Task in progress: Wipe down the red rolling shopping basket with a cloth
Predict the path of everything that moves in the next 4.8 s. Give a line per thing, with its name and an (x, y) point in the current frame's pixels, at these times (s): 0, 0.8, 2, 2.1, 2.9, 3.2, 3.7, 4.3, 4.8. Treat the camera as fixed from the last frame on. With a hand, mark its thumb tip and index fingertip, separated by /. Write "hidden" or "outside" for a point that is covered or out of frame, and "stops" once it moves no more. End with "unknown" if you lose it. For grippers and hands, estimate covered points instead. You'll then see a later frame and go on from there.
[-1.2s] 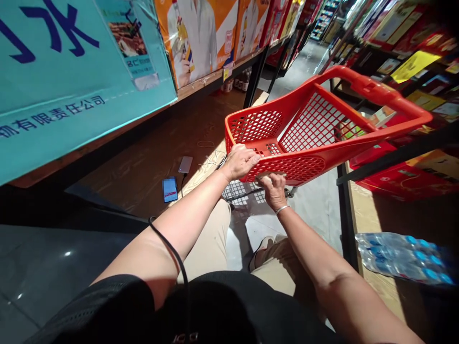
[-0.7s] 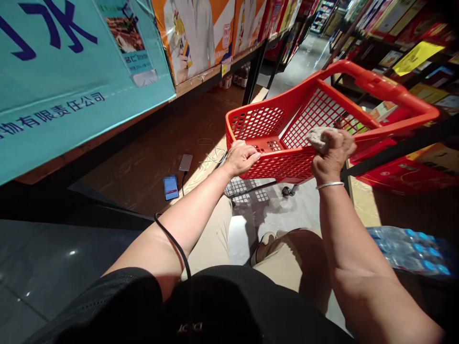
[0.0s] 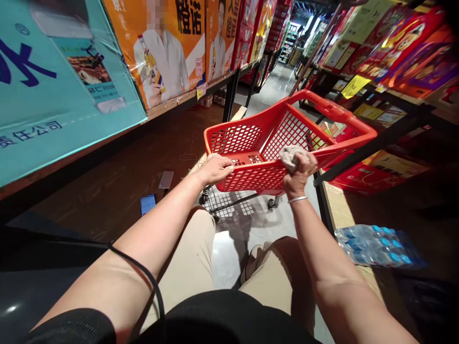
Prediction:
off-white cleaning cloth: (290, 157) (267, 168) (281, 171) (319, 149) (352, 147) (298, 152) (272, 178) (273, 182) (294, 172)
left hand: (234, 168)/(231, 173) (231, 171)/(239, 161) (234, 165)/(233, 163) (233, 165)/(233, 163) (236, 163)/(240, 157) (253, 174)/(260, 157) (248, 164)/(256, 152) (245, 161)/(255, 151) (244, 160)/(256, 152)
right hand: (288, 169)/(292, 156) (264, 177)/(257, 174) (285, 179)/(280, 175) (317, 161)/(317, 150) (349, 160)/(352, 144) (300, 163)/(294, 153) (277, 182)/(270, 177) (278, 188)/(270, 184) (295, 179)/(290, 176)

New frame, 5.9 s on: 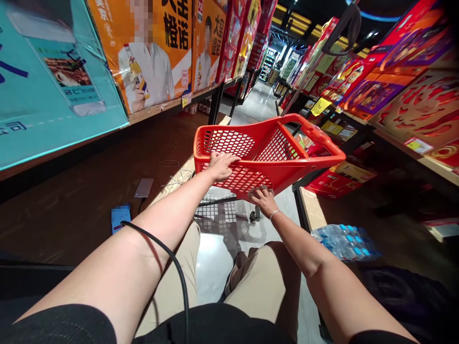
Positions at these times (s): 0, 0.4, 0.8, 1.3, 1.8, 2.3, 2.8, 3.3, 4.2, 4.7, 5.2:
red rolling shopping basket: (260, 157) (259, 159) (261, 164) (265, 161) (263, 157) (262, 156) (264, 156) (266, 158) stops
off-white cleaning cloth: (255, 193) (293, 150) (285, 164) (312, 159) (312, 156) (282, 163) (308, 168) (278, 190) (356, 170) (331, 171) (273, 185)
left hand: (229, 169)/(240, 161) (229, 169)/(240, 161) (229, 171)/(240, 163) (245, 169)/(253, 156) (254, 173)/(263, 159) (255, 170)/(263, 157) (253, 168)/(263, 158) (250, 167)/(261, 158) (260, 166)/(266, 151) (279, 163)/(277, 159) (279, 165)/(279, 159)
right hand: (254, 201)/(248, 198) (286, 163)/(283, 157) (289, 170)/(281, 161) (313, 166)/(308, 156) (317, 161)/(310, 153) (282, 172)/(276, 165) (311, 178)/(303, 170) (283, 199)/(273, 195) (352, 178)/(357, 165) (304, 179)/(296, 169) (269, 195)/(260, 188)

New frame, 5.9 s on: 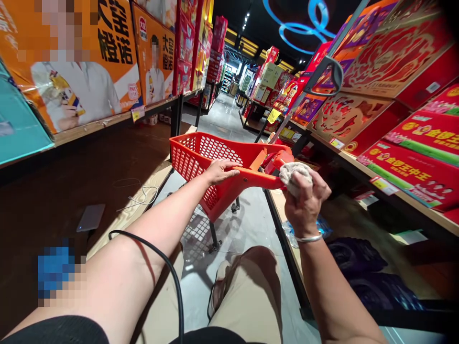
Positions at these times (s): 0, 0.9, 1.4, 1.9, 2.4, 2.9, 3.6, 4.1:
red rolling shopping basket: (229, 170) (226, 172) (225, 175) (226, 179) (226, 179) (226, 176) (224, 176) (222, 172)
off-white cleaning cloth: (295, 177) (279, 173) (273, 163) (246, 169) (260, 167) (276, 166) (287, 192) (297, 186)
left hand: (239, 172)/(241, 167) (234, 171)/(231, 174) (231, 174)/(228, 175) (230, 176)/(227, 177) (229, 175)/(227, 178) (229, 174)/(227, 177) (229, 175)/(230, 174) (247, 183)/(254, 181)
right hand: (286, 189)/(289, 175) (280, 179)/(274, 174) (273, 163)/(268, 157) (245, 177)/(243, 177) (249, 154)/(249, 151) (272, 168)/(270, 170) (283, 204)/(288, 194) (287, 192)/(301, 182)

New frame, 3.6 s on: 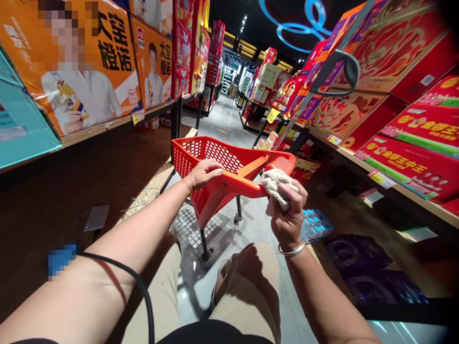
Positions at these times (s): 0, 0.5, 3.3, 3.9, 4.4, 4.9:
red rolling shopping basket: (224, 176) (222, 172) (244, 167) (244, 167) (230, 171) (224, 170)
off-white cleaning cloth: (278, 185) (290, 180) hidden hidden (270, 157) (279, 158)
left hand: (224, 171)/(226, 171) (241, 178)/(248, 177) unknown
right hand: (274, 197)/(279, 187) (281, 187)/(294, 177) unknown

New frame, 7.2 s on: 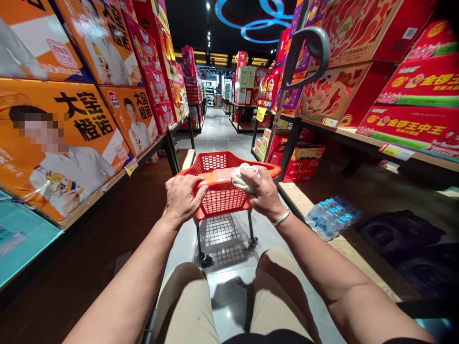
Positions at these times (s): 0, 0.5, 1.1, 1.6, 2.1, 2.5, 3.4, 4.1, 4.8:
red rolling shopping basket: (224, 183) (220, 183) (216, 184) (215, 187) (214, 189) (212, 185) (211, 186) stops
off-white cleaning cloth: (245, 178) (266, 169) (266, 173) (274, 171) (261, 107) (271, 91) (285, 48) (254, 174) (258, 179)
left hand: (205, 186)/(204, 181) (193, 184)/(189, 178) (220, 195)/(219, 178) (217, 201)/(220, 177) (234, 206)/(233, 190) (229, 202)/(230, 188) (226, 201)/(222, 190) (213, 199)/(210, 190) (212, 200)/(210, 194)
right hand: (249, 187)/(243, 171) (263, 173)/(265, 160) (263, 180)/(264, 170) (264, 180)/(271, 166) (261, 113)/(256, 97) (276, 117)/(256, 99) (271, 60)/(288, 33) (247, 183)/(249, 174) (249, 187)/(253, 177)

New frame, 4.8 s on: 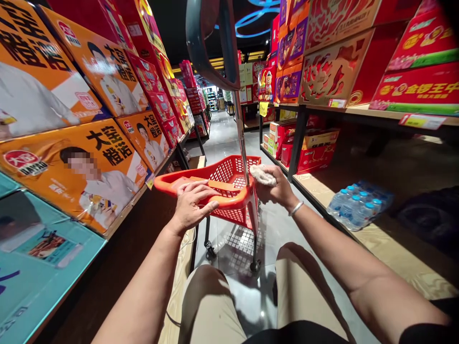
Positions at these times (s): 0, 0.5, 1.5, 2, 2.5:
off-white cleaning cloth: (263, 176) (239, 181) (232, 203) (227, 219) hidden
left hand: (220, 202)/(219, 196) (223, 202)/(219, 194) (223, 201)/(228, 182) (201, 203)/(210, 172) (226, 211)/(218, 205)
right hand: (256, 185)/(258, 174) (238, 183)/(235, 177) unknown

